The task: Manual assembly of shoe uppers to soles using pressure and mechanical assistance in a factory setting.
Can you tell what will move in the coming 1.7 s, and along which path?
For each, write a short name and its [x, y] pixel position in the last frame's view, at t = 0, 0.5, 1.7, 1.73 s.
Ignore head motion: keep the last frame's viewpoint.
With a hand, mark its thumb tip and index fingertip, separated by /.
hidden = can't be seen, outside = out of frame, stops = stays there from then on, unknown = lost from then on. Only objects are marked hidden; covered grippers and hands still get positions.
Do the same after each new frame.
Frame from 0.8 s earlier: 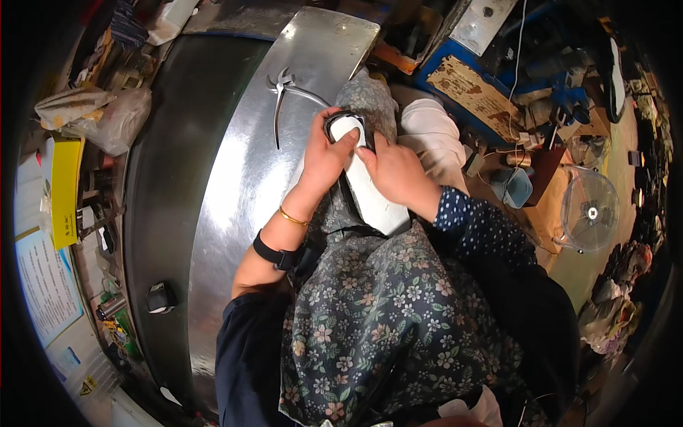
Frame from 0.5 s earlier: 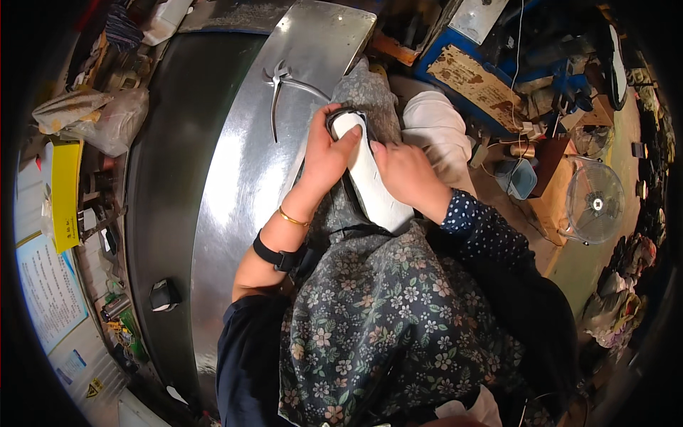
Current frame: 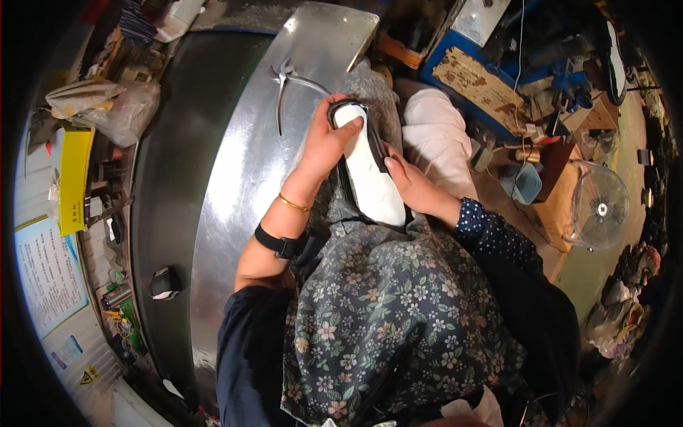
black shoe with white insole: [367, 168] [336, 158] [252, 172] [244, 166]
left hand: [358, 122]/[350, 98] [315, 113]/[305, 131] [267, 204]/[247, 179] [273, 213]/[248, 184]
right hand: [386, 162]/[385, 144] [342, 155]/[359, 120] [529, 50]/[530, 41] [564, 47]/[570, 38]

